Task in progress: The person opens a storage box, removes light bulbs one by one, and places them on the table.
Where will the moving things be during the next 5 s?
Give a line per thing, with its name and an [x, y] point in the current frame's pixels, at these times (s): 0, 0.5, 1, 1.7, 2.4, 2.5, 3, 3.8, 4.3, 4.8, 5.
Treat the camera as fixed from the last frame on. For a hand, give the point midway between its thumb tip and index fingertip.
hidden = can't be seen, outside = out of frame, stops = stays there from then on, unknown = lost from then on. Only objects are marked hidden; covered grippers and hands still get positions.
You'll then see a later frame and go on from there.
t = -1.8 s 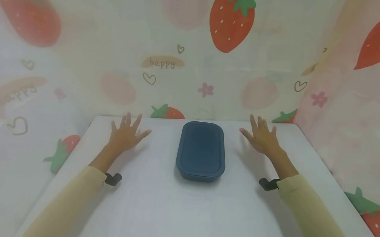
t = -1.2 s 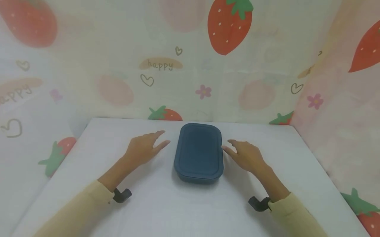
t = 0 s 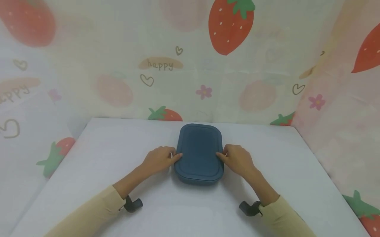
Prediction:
dark blue box lid: [199, 151] [199, 152] [198, 148] [178, 139] [153, 138] [150, 138] [139, 142] [136, 154] [138, 161] stops
left hand: [177, 156] [175, 157] [173, 152] [155, 146] [132, 146] [129, 145] [121, 149] [116, 158] [119, 163] [124, 153] [133, 145]
right hand: [216, 153] [217, 152] [215, 146] [198, 139] [175, 139] [172, 139] [160, 141] [154, 154] [154, 158] [156, 153] [161, 148]

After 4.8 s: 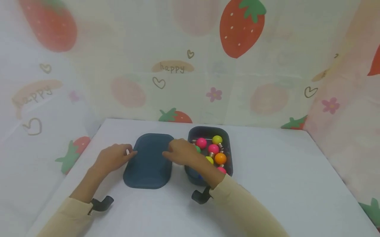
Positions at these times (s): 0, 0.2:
left hand: [136, 152] [144, 145]

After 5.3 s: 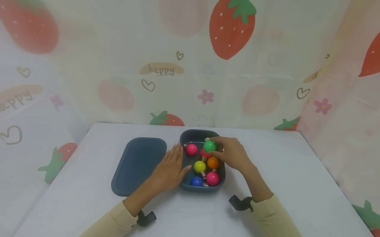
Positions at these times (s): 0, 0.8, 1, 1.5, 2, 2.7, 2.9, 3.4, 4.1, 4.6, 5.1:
green light bulb: [210, 146] [225, 139] [229, 139] [233, 144] [232, 147] stops
right hand: [205, 145] [221, 138] [225, 138] [228, 142] [228, 144] [227, 145] [228, 144] [231, 140] [226, 135] [217, 137] [205, 139]

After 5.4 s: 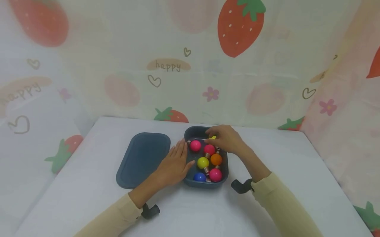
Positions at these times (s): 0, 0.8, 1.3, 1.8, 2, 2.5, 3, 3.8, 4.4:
pink light bulb: [195, 145] [195, 145] [195, 145] [195, 146] [195, 146] [195, 145] [197, 142] [205, 145] [216, 144]
right hand: [202, 137] [193, 137] [191, 140] [192, 141] [191, 143] [191, 142] [192, 140] [200, 142] [212, 142]

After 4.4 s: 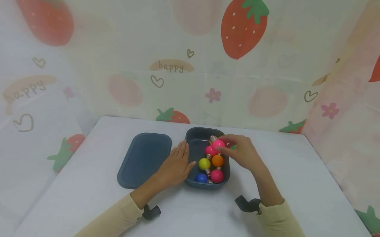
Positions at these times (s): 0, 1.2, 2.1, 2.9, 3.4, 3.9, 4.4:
pink light bulb: [218, 145] [239, 142] [249, 145] [249, 151] stops
right hand: [214, 143] [233, 139] [245, 141] [245, 145] stops

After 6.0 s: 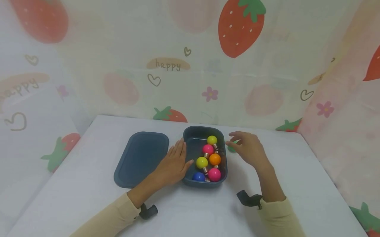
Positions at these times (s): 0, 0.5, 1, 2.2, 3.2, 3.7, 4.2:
blue light bulb: [199, 177] [199, 177] [199, 177] [198, 176] [206, 161] [218, 149] [236, 141]
right hand: [223, 138] [206, 153] [196, 163] [194, 172] [202, 154] [215, 143] [233, 135]

